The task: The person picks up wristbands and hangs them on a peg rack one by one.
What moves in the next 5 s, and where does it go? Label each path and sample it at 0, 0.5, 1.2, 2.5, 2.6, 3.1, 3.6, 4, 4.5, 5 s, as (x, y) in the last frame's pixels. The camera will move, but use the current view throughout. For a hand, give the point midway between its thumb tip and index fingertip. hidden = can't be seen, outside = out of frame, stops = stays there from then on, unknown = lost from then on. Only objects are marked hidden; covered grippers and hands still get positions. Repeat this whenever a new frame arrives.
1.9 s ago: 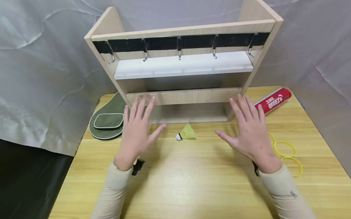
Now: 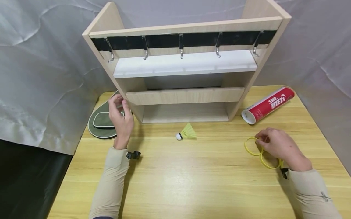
yellow wristband: (254, 146) (253, 146) (250, 144) (240, 117) (241, 115) (251, 107) (262, 83) (264, 68) (258, 63) (253, 65)
right hand: (257, 141) (256, 140) (252, 136) (250, 111) (251, 109) (263, 100) (280, 73) (283, 56) (277, 51) (271, 59)

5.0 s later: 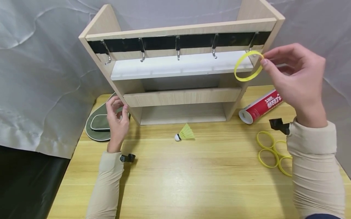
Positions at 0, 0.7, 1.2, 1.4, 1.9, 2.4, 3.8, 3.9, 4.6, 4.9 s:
yellow wristband: (265, 140) (265, 140) (265, 140) (265, 140) (265, 140) (265, 139) (251, 130) (249, 128) (243, 113) (242, 103)
right hand: (267, 59) (269, 81) (267, 103) (267, 110) (268, 126) (267, 134) (259, 126) (258, 125) (254, 110) (256, 101)

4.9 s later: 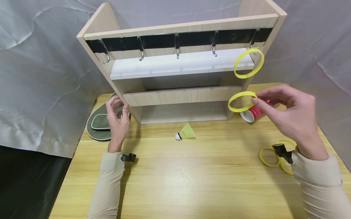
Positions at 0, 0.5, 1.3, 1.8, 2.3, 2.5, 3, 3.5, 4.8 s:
yellow wristband: (242, 102) (229, 81) (218, 61) (212, 64) stops
right hand: (258, 99) (247, 78) (232, 55) (236, 59) (248, 72) (256, 78) (270, 93) (271, 110) (262, 144)

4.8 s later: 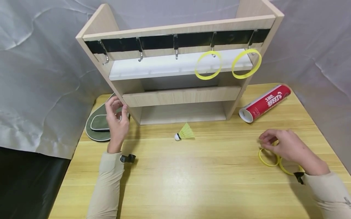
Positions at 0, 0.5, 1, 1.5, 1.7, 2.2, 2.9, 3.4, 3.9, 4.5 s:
yellow wristband: (269, 156) (269, 156) (269, 157) (253, 151) (247, 148) (231, 135) (208, 123) (191, 110) (178, 87) (174, 64)
right hand: (261, 144) (262, 148) (264, 148) (257, 143) (252, 141) (238, 130) (215, 121) (201, 109) (191, 84) (188, 60)

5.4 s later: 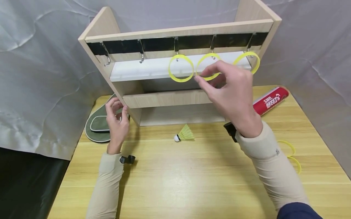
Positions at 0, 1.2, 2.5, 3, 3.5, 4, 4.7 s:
yellow wristband: (285, 148) (285, 148) (285, 148) (285, 147) (283, 146) (272, 138) (255, 129)
right hand: (202, 76) (271, 110) (291, 147) (296, 145) (293, 143) (284, 137) (268, 127)

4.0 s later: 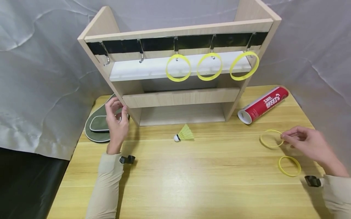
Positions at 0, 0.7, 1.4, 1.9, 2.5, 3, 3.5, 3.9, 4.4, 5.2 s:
yellow wristband: (272, 138) (255, 129) (238, 124) (224, 122) (208, 116) (190, 112) (174, 102) (164, 94) (146, 77) (144, 70)
right hand: (283, 136) (267, 127) (250, 122) (234, 118) (219, 113) (203, 110) (189, 101) (177, 93) (158, 76) (152, 65)

